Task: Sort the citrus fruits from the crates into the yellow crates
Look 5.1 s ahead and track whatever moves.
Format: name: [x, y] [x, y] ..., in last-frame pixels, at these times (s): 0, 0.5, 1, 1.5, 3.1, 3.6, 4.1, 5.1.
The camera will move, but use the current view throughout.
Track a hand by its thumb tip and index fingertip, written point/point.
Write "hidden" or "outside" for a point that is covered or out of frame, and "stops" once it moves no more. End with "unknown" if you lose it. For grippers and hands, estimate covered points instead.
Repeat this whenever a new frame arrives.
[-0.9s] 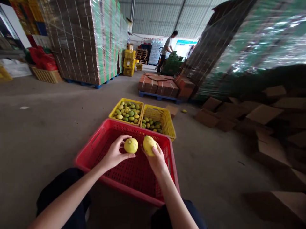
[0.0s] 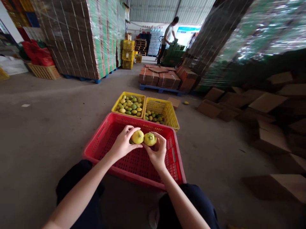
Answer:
round yellow lemon: [138, 137] [136, 138] [138, 136] [135, 134] [129, 140] [130, 144] [132, 145] [128, 130]
oval yellow lemon: [150, 139] [147, 143] [151, 138] [149, 138] [148, 148] [147, 152] [145, 152] [146, 143]
left hand: [143, 146]/[141, 130] [138, 135]/[138, 136] [141, 143]/[139, 128] [131, 130]/[135, 130] [129, 134]/[136, 136] [130, 134]/[137, 136] [131, 136]/[137, 137] [130, 129]/[129, 127]
right hand: [144, 144]/[154, 134] [149, 140]/[149, 138] [147, 143]/[155, 134] [155, 137]/[152, 135] [151, 140]/[149, 141] [150, 141]/[146, 145] [149, 141]/[144, 148] [144, 143]/[148, 138]

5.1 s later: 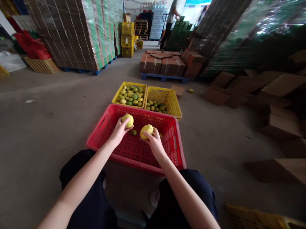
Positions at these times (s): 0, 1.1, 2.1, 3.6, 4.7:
round yellow lemon: [128, 120] [134, 121] [135, 123] [133, 133] [130, 131]
oval yellow lemon: [146, 132] [152, 123] [149, 128] [151, 134] [150, 135]
left hand: [130, 119]/[129, 116] [130, 119]/[134, 117] [130, 119]/[137, 119] [131, 126]/[135, 121] [129, 124]/[131, 120]
right hand: [144, 131]/[148, 127] [154, 125]/[155, 124] [154, 124]/[149, 123] [156, 125]/[151, 124] [152, 128]/[149, 125]

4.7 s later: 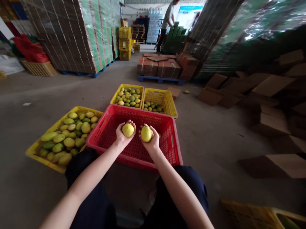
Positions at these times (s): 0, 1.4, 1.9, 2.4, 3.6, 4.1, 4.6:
oval yellow lemon: [146, 134] [146, 144] [168, 96] hidden hidden hidden hidden
yellow-green lemon: [133, 132] [133, 132] [133, 132] [133, 132] [130, 122] [119, 126] [118, 130]
left hand: [126, 123]/[128, 120] [127, 138]/[126, 143] [122, 136]/[119, 136] [124, 150]/[123, 147] [120, 117]/[122, 115] [118, 121]/[120, 117] [116, 123]/[119, 123]
right hand: [149, 127]/[145, 124] [147, 139]/[145, 139] [176, 104]/[169, 105] [139, 138]/[140, 136] [128, 120]/[129, 123] [149, 128]/[149, 130] unknown

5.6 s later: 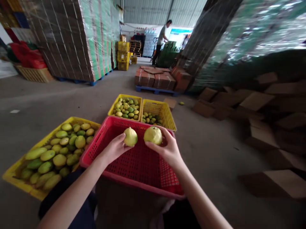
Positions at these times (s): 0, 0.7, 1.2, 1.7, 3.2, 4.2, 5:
yellow-green lemon: [130, 137] [140, 141] [135, 144] [129, 142] [130, 141] [128, 146] [129, 145]
large yellow-green lemon: [153, 136] [155, 139] [149, 142] [141, 148] [145, 144] [145, 147] [144, 146]
left hand: [128, 132]/[132, 132] [144, 150]/[141, 134] [140, 153]/[138, 138] [129, 134]/[132, 140] [129, 136]/[132, 135] [125, 137]/[130, 138] [127, 137]/[130, 139]
right hand: [145, 142]/[150, 128] [151, 142]/[157, 132] [147, 145]/[150, 134] [141, 143]/[139, 140] [144, 141]/[144, 138] [147, 138]/[144, 140] [145, 145]/[143, 141]

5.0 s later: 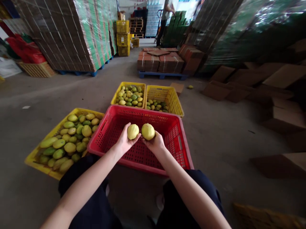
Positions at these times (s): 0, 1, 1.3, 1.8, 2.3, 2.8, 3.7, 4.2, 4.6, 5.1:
yellow-green lemon: [133, 132] [134, 126] [135, 124] [136, 127] [135, 128] [132, 131] [128, 126] [138, 121] [136, 122] [144, 201]
large yellow-green lemon: [148, 132] [148, 132] [149, 130] [152, 129] [150, 129] [145, 135] [155, 129] [155, 124] [158, 123] [176, 126]
left hand: [130, 124]/[134, 126] [131, 120]/[139, 123] [141, 128]/[137, 122] [139, 132]/[137, 121] [138, 132]/[136, 122] [133, 119]/[135, 134] [126, 118]/[128, 116] [136, 113]/[141, 107] [133, 115]/[137, 110] [158, 200]/[155, 196]
right hand: [150, 131]/[147, 128] [150, 125]/[148, 125] [148, 126]/[153, 123] [144, 132]/[153, 124] [142, 133]/[150, 124] [148, 123]/[138, 129] [160, 121]/[155, 118] [165, 118]/[158, 114] [168, 117]/[162, 113] [184, 120]/[181, 115]

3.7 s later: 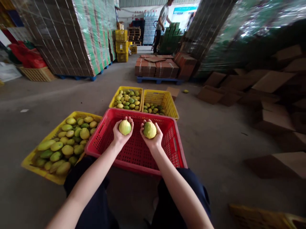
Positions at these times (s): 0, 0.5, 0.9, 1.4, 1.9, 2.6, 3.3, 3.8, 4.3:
yellow-green lemon: [125, 127] [134, 123] [132, 123] [139, 199] hidden hidden hidden hidden hidden
large yellow-green lemon: [150, 130] [150, 126] [153, 125] [169, 127] [168, 128] [143, 157] hidden hidden hidden
left hand: [123, 120]/[125, 118] [132, 115]/[137, 110] [130, 117]/[133, 112] [152, 197]/[149, 194] [120, 106]/[120, 109] [132, 140]/[132, 142] [122, 140]/[122, 142] [122, 135]/[120, 135] unknown
right hand: [154, 122]/[149, 120] [159, 119]/[153, 116] [162, 119]/[157, 115] [176, 121]/[174, 117] [175, 122]/[173, 118] [140, 148]/[142, 149] [164, 128]/[161, 125] [170, 129]/[169, 126] [175, 130]/[175, 129]

